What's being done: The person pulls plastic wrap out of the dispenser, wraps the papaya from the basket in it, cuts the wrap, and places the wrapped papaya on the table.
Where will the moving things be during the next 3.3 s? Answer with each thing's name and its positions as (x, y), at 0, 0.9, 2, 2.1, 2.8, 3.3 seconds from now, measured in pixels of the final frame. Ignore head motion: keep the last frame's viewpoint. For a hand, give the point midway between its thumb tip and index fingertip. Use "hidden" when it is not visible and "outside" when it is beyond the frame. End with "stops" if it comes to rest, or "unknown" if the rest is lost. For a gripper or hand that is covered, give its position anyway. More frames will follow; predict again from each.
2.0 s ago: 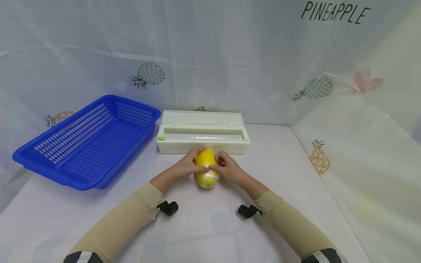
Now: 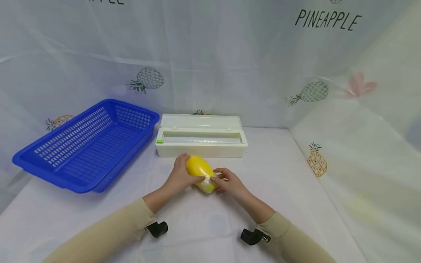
yellow papaya in plastic wrap: (201, 174) (199, 170) (200, 160) stops
left hand: (196, 168) (183, 163) (192, 158) (192, 159) (189, 159) (187, 159)
right hand: (213, 177) (209, 170) (211, 160) stops

